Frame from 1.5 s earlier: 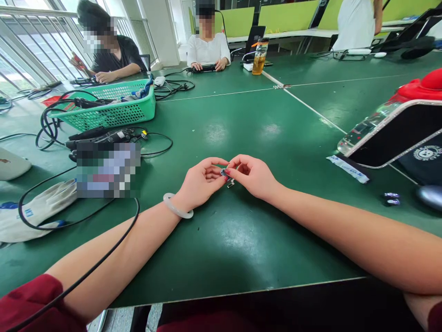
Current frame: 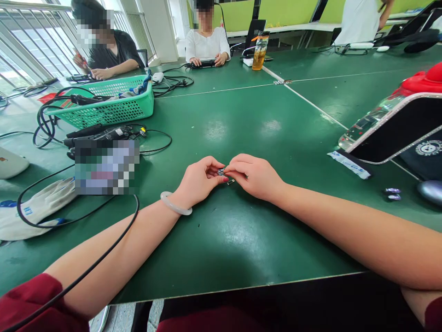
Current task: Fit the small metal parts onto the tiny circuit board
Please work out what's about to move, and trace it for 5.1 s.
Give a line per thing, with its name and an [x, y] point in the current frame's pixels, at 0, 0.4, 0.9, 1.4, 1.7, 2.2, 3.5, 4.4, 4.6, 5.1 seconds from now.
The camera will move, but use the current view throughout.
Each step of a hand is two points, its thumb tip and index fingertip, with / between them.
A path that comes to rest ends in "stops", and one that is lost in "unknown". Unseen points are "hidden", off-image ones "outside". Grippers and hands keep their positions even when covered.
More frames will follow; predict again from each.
tiny blue circuit board: [222, 172] [218, 168] [218, 170] [222, 173] [223, 173] [221, 172] [223, 166] [221, 167] [222, 167] [217, 163]
left hand: [229, 178]/[223, 170] [222, 173]/[217, 166] [223, 174]/[219, 167] [230, 180]/[221, 174] [231, 181]/[222, 175] [229, 178]/[221, 173] [230, 172]/[219, 169] [230, 171]/[218, 168] [229, 169]/[218, 167] [224, 167]/[216, 161]
right hand: [229, 171]/[224, 174] [229, 174]/[226, 175] [228, 174]/[229, 179] [231, 168]/[228, 173] [230, 170]/[227, 175] [229, 169]/[227, 174] [227, 164]/[231, 165] [228, 167]/[230, 169] [229, 167]/[228, 169] [231, 182]/[230, 175]

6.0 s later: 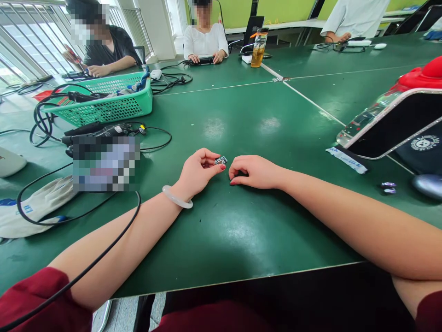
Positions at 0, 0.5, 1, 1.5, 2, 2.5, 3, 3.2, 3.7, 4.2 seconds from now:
left hand: [227, 167]/[219, 160] [226, 169]/[217, 163] [231, 176]/[222, 169] [228, 172]/[219, 166] [228, 168]/[227, 161] [227, 169]/[229, 162] [222, 165]/[223, 157] [222, 164]/[223, 158] stops
right hand: [231, 183]/[233, 181] [234, 169]/[235, 173] [233, 163]/[232, 168] [232, 164]/[225, 161] [227, 169]/[229, 166] [225, 181]/[230, 176] [229, 173]/[228, 175] [229, 169]/[223, 169] [225, 174]/[224, 176] [227, 174]/[221, 177]

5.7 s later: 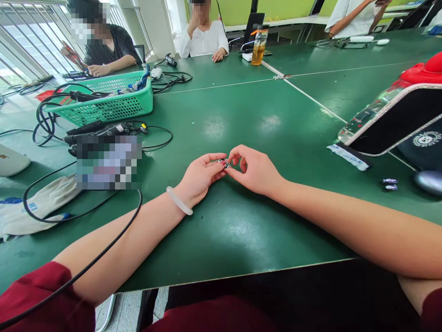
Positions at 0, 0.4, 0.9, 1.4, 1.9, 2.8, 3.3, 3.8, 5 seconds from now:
tiny blue circuit board: [225, 164] [226, 166] [226, 167] [178, 149] hidden hidden hidden hidden hidden
left hand: [226, 163]/[226, 157] [229, 163]/[226, 158] [226, 163]/[224, 154] [185, 152]/[184, 142] [154, 157]/[154, 154] [152, 151]/[151, 149] [161, 152]/[161, 149] [202, 155]/[203, 154] [209, 153]/[208, 153]

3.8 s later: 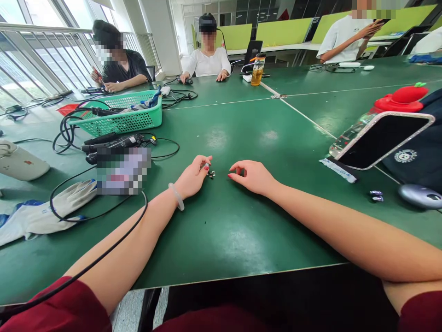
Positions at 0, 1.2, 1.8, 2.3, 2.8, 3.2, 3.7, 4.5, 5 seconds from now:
tiny blue circuit board: [207, 166] [209, 167] [219, 167] [225, 173] [225, 174] [225, 174] [226, 178] [218, 174] [221, 178]
left hand: [207, 165]/[208, 165] [214, 164]/[213, 164] [224, 167]/[225, 166] [228, 176]/[230, 169] [228, 181]/[231, 169] [226, 181]/[231, 169] [226, 184]/[232, 166] [223, 180]/[224, 173] [221, 181]/[222, 174]
right hand: [229, 175]/[231, 174] [234, 179]/[229, 173] [231, 180]/[227, 180] [227, 176]/[230, 179] [229, 174]/[229, 178] [229, 175]/[229, 177] [229, 178]/[229, 180] [231, 191]/[232, 189] [231, 184]/[231, 188]

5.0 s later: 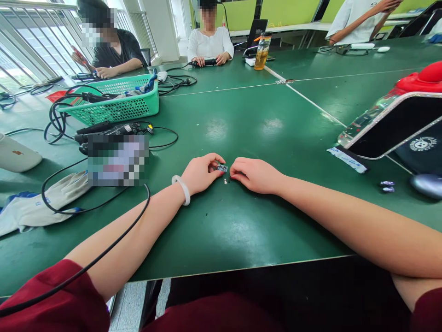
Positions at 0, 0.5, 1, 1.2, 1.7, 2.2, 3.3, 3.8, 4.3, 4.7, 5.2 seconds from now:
small metal part: [225, 181] [225, 181] [225, 182] [225, 179] [226, 172] hidden hidden hidden hidden hidden hidden
small metal part: hidden hidden hidden hidden [234, 177] [234, 177] [234, 177] [232, 175] [230, 176] [230, 168] [228, 170]
left hand: [222, 172]/[223, 165] [229, 180]/[226, 171] [221, 173]/[218, 167] [222, 173]/[219, 167] [227, 178]/[223, 171] [230, 180]/[224, 173] [231, 174]/[220, 166] [226, 169]/[218, 162] [228, 171]/[220, 163] [228, 173]/[220, 165] [232, 179]/[222, 171]
right hand: [232, 175]/[233, 178] [231, 173]/[228, 175] [227, 181]/[225, 181] [227, 181]/[228, 182] [230, 170]/[229, 173] [230, 171]/[231, 173] [232, 166]/[226, 167] [231, 179]/[235, 176] [232, 174]/[235, 176] [233, 167]/[235, 170] [231, 168]/[231, 171]

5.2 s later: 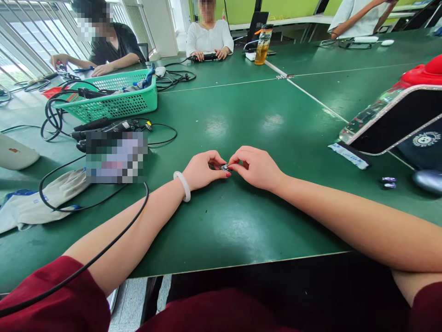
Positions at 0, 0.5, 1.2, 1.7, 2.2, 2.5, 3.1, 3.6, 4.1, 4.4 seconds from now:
left hand: [232, 175]/[222, 168] [230, 171]/[222, 163] [232, 170]/[233, 164] [225, 168]/[228, 162] [174, 150]/[178, 146] [168, 154]/[167, 155] [169, 152]/[166, 153] [201, 158]/[203, 161] [228, 167]/[230, 174] [217, 157]/[224, 162]
right hand: [231, 165]/[231, 168] [231, 166]/[227, 161] [226, 174]/[233, 171] [234, 177]/[231, 179] [233, 174]/[236, 175] unknown

